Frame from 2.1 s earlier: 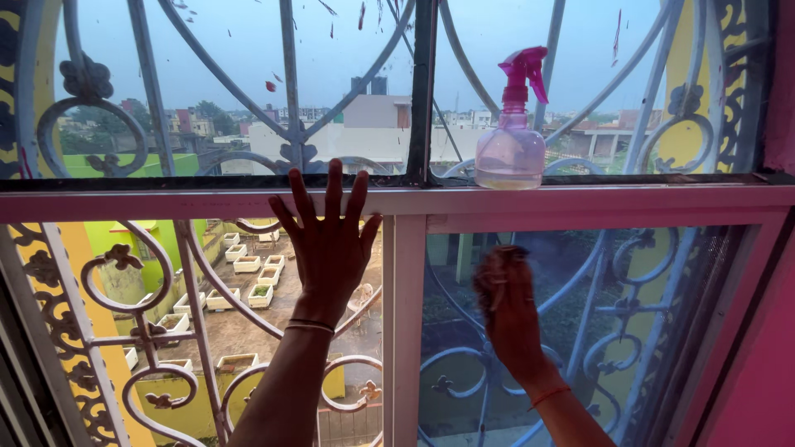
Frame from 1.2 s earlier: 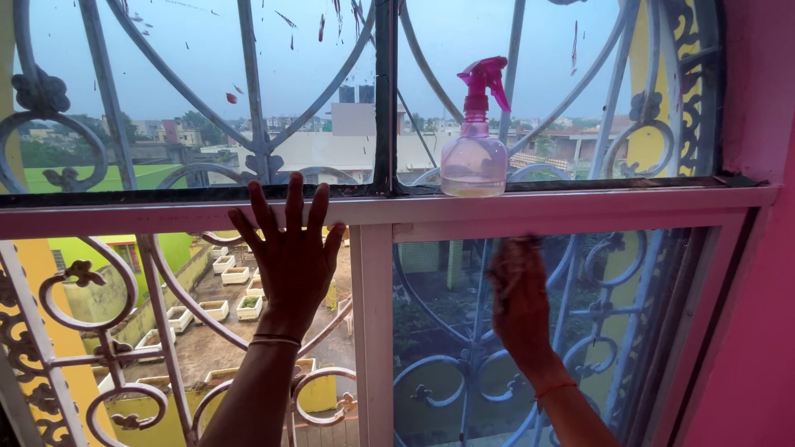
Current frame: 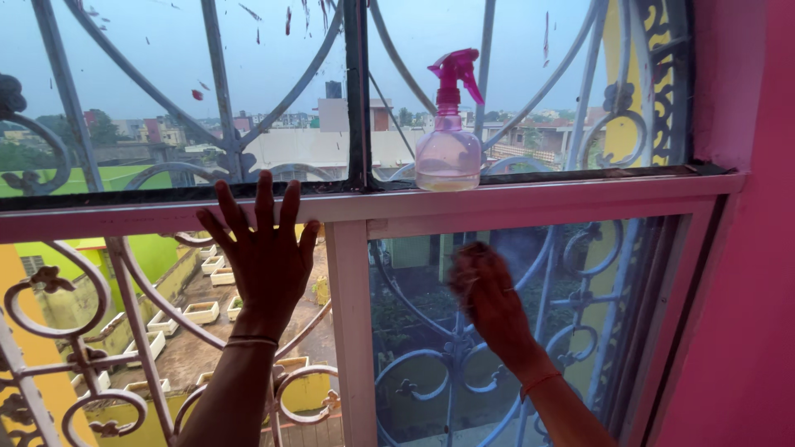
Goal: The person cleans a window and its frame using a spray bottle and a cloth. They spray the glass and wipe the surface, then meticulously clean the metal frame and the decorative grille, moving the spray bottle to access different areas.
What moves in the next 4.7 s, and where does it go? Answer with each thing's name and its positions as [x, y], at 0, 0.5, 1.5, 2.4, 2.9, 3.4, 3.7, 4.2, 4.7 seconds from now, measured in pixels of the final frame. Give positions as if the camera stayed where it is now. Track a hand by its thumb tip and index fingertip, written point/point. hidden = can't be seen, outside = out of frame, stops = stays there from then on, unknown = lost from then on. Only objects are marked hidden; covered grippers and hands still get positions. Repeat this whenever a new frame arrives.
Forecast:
pink spray bottle: [448, 145] [448, 145] [448, 145] [448, 145] [448, 145] [448, 145] [448, 145] [430, 145] [418, 150]
frayed brown cleaning cloth: [470, 269] [492, 258] [504, 221] [313, 221] [390, 236] [508, 186] [533, 178] [628, 177] [570, 186]
left hand: [315, 223]/[293, 181] [316, 226]/[292, 183] [316, 225]/[293, 182] [309, 236]/[295, 186] [312, 230]/[292, 186] [347, 207]/[301, 160] [455, 175]/[386, 106] [439, 180]/[391, 111] [436, 185]/[392, 127]
right hand: [474, 288]/[470, 273] [478, 274]/[475, 254] [489, 234]/[509, 201] [319, 247]/[311, 213] [402, 266]/[388, 233] [500, 207]/[511, 172] [524, 195]/[526, 159] [616, 194]/[631, 166] [565, 177]/[565, 166]

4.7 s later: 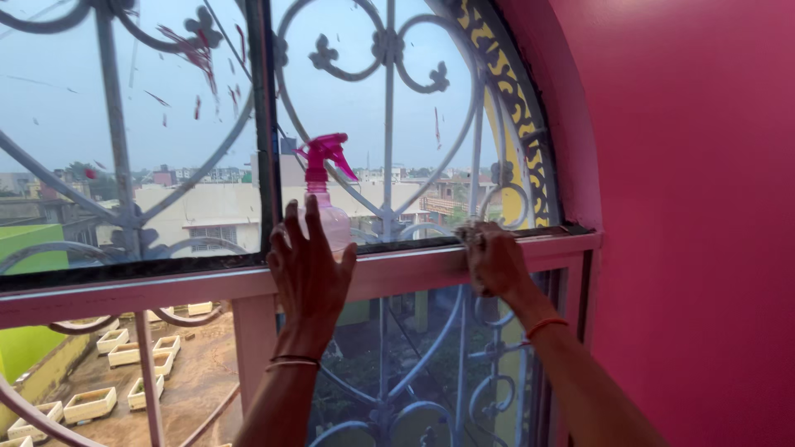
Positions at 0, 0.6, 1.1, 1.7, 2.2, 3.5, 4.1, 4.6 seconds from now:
pink spray bottle: [329, 221] [322, 217] [322, 217] [322, 217] [322, 217] [390, 256] [401, 240] [453, 223]
frayed brown cleaning cloth: [475, 245] [425, 234] [433, 234] [440, 228] [338, 262] [331, 286] [340, 283] [327, 229]
left hand: [353, 249]/[309, 199] [353, 244]/[310, 201] [405, 260]/[401, 225] [444, 272]/[415, 213] [342, 258]/[318, 229] [328, 276]/[303, 243] [329, 264]/[319, 256] [322, 219]/[316, 201]
right hand: [469, 237]/[469, 227] [413, 237]/[418, 230] [422, 233]/[428, 232] [432, 213]/[434, 216] [305, 187]/[328, 186] [350, 226]/[351, 221] [358, 208]/[358, 209] [414, 197]/[422, 205]

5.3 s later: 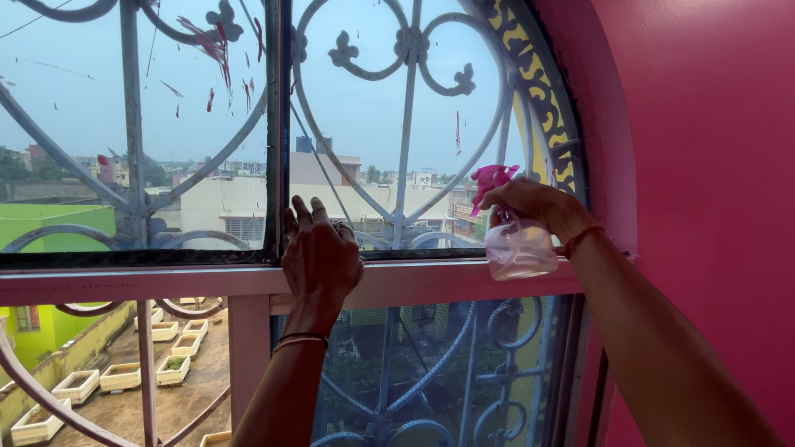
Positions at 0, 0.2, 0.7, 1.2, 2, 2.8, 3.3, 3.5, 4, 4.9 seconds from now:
pink spray bottle: [517, 238] [527, 240] [542, 240] [554, 235] [601, 231] [563, 236] [517, 227] [490, 231] [524, 287] [518, 271]
frayed brown cleaning cloth: [345, 238] [347, 245] [299, 250] stops
left hand: [338, 223]/[310, 198] [336, 226]/[318, 195] [387, 243]/[355, 199] [372, 234]/[344, 202] stops
right hand: [482, 206]/[487, 210] [495, 208]/[498, 211] [505, 208]/[503, 209] [517, 208]/[518, 210] [563, 203]/[567, 211] [530, 205]/[530, 203] [481, 193]/[483, 196] [454, 193]/[453, 197] [478, 251]/[478, 251] [471, 247]/[473, 251]

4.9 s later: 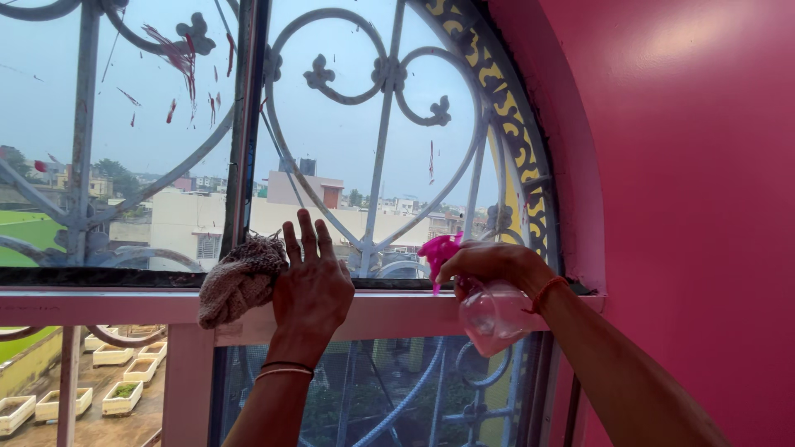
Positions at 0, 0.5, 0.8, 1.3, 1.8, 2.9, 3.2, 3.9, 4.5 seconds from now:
pink spray bottle: [492, 308] [532, 303] [491, 264] [524, 253] [573, 263] [339, 312] [174, 236] [128, 235] [127, 240]
frayed brown cleaning cloth: [240, 279] [240, 279] [240, 279] [240, 279] [240, 279] [240, 279] [254, 265] [419, 256] [434, 269]
left hand: [337, 265]/[316, 222] [340, 264]/[318, 222] [341, 265]/[322, 224] [355, 267]/[332, 229] [358, 261]/[331, 226] [367, 374]/[303, 286] [243, 283]/[128, 220] [194, 260]/[87, 207] [160, 240]/[52, 202]
right hand: [444, 280]/[446, 284] [507, 254]/[506, 240] [473, 211]/[486, 191] [505, 202]/[530, 222] [560, 212]/[601, 204] [382, 279]/[376, 241] [236, 273]/[268, 225] [420, 250]/[437, 232] [435, 264]/[439, 250]

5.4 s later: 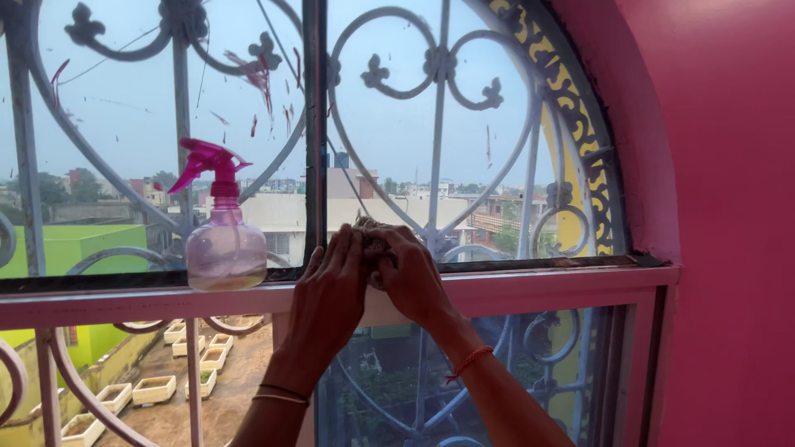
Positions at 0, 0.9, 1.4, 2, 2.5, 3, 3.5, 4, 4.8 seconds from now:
frayed brown cleaning cloth: [370, 242] [362, 242] [385, 247] [394, 252] [383, 250] [383, 255] [439, 254] [416, 256] [371, 255]
left hand: [358, 269]/[355, 230] [358, 261]/[345, 235] [354, 261]/[340, 240] [354, 261]/[338, 243] [350, 261]/[338, 251] [349, 259]/[334, 243] [357, 258]/[339, 235] [351, 233]/[313, 190] [343, 235]/[318, 192]
right hand: [381, 252]/[372, 230] [359, 270]/[346, 258] [385, 265]/[382, 257] [393, 263]/[385, 262] [378, 271]/[372, 251] [375, 274]/[371, 250] [439, 261]/[436, 244] [413, 265]/[408, 246] [367, 273]/[355, 261]

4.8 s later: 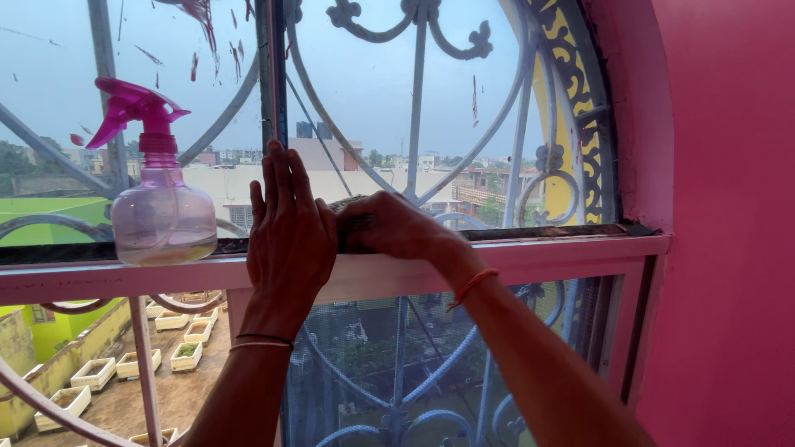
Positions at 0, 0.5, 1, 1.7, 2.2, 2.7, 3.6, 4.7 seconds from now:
frayed brown cleaning cloth: [350, 222] [344, 225] [391, 225] [391, 227] [382, 225] [368, 226] [455, 223] [456, 222]
right hand: [346, 243]/[333, 229] [335, 227]/[328, 220] [394, 240]/[384, 222] [391, 237]/[384, 223] [388, 240]/[372, 221] [371, 240]/[359, 228] [456, 237]/[452, 219] [457, 231]/[447, 216]

